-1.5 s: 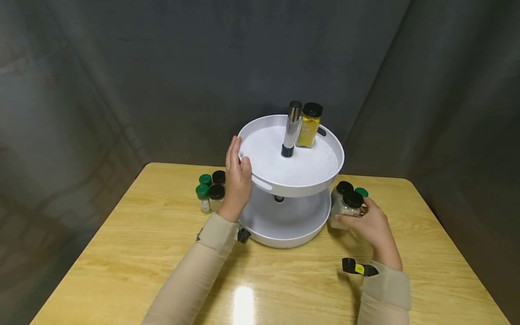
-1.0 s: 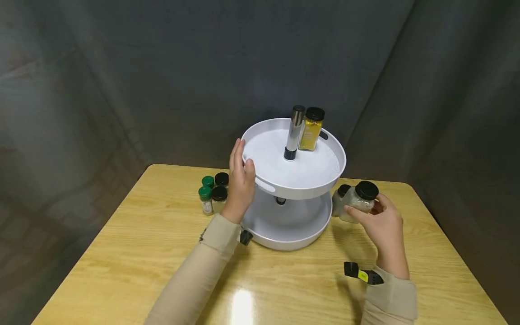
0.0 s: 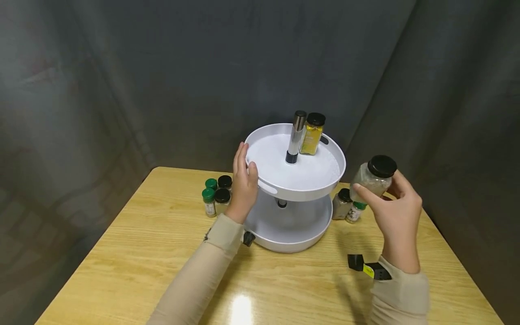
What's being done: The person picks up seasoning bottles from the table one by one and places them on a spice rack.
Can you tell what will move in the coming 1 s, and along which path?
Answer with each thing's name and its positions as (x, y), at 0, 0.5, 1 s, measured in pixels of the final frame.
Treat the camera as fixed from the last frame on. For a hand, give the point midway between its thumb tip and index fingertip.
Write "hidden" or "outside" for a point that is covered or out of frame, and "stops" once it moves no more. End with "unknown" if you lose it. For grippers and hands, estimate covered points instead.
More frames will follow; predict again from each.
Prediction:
black-lidded glass jar of green herbs: (372, 180) (372, 165) (353, 156)
right hand: (372, 175) (372, 161) (351, 152)

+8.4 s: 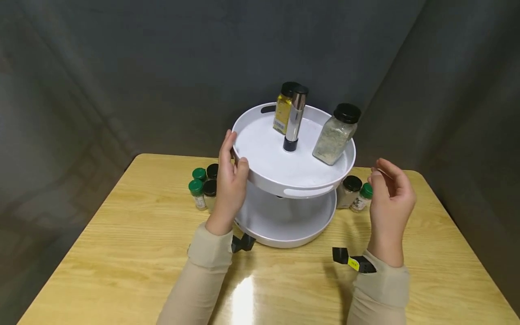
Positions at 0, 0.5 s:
right hand: (384, 165) (389, 178)

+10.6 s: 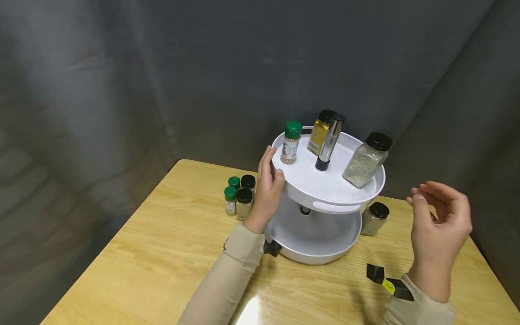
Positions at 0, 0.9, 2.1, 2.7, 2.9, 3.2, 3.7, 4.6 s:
black-lidded glass jar of brown spice: (374, 218) (374, 218) (375, 218) (375, 215) (375, 214) (376, 214) (379, 217) (403, 205)
right hand: (431, 188) (394, 208) (382, 219) (378, 218) (378, 217) (377, 217) (381, 217) (405, 203)

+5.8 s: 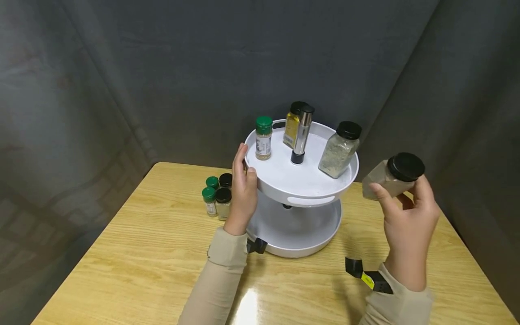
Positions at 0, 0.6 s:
black-lidded glass jar of brown spice: (392, 177) (371, 174)
right hand: (392, 174) (369, 171)

